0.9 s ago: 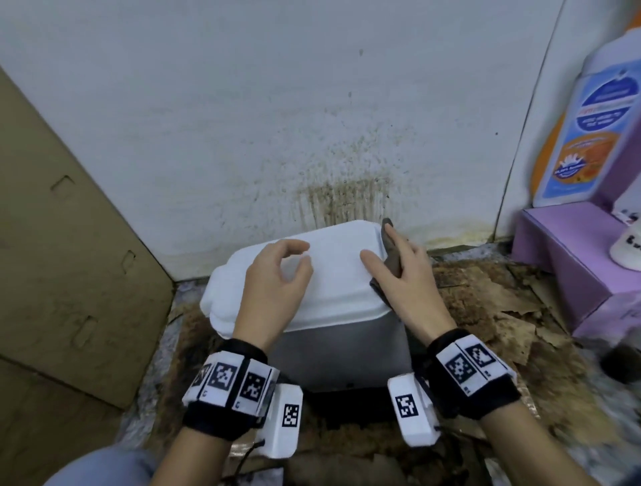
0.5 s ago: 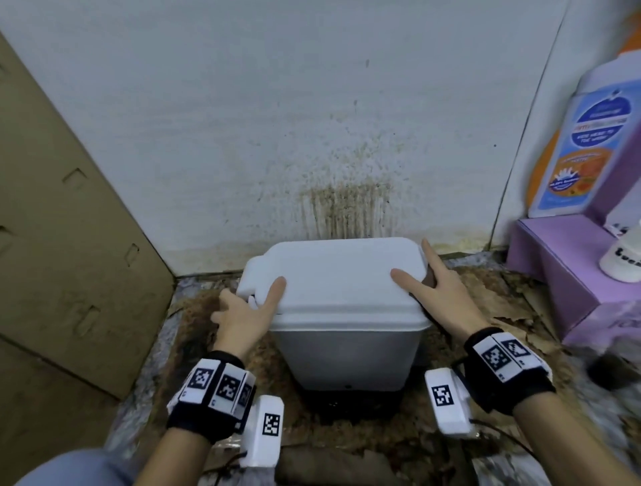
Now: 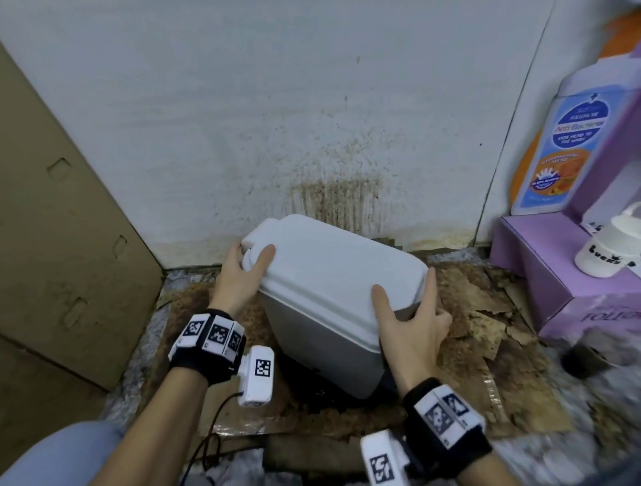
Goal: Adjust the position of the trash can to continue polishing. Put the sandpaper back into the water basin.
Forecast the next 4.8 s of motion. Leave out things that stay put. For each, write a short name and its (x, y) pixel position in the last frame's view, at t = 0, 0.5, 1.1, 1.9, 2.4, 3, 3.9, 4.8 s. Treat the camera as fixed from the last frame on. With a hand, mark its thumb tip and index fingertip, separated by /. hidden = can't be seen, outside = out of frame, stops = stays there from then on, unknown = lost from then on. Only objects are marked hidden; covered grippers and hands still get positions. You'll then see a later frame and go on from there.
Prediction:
dark brown sandpaper sheet: (407, 313) (407, 306) (397, 310) (384, 315) (398, 279) (335, 289) (355, 296) outside
left hand: (271, 241)/(249, 239) (291, 258)/(256, 254) (329, 291)/(287, 268) (301, 274)/(296, 246) (298, 275)/(277, 253) (307, 276)/(305, 266) (323, 279)/(310, 285) (629, 146)/(602, 149)
right hand: (379, 289)/(434, 268) (391, 283)/(436, 270) (379, 263)/(387, 240) (365, 293)/(406, 275) (403, 282)/(401, 259) (342, 320)/(314, 292) (384, 290)/(388, 308) outside

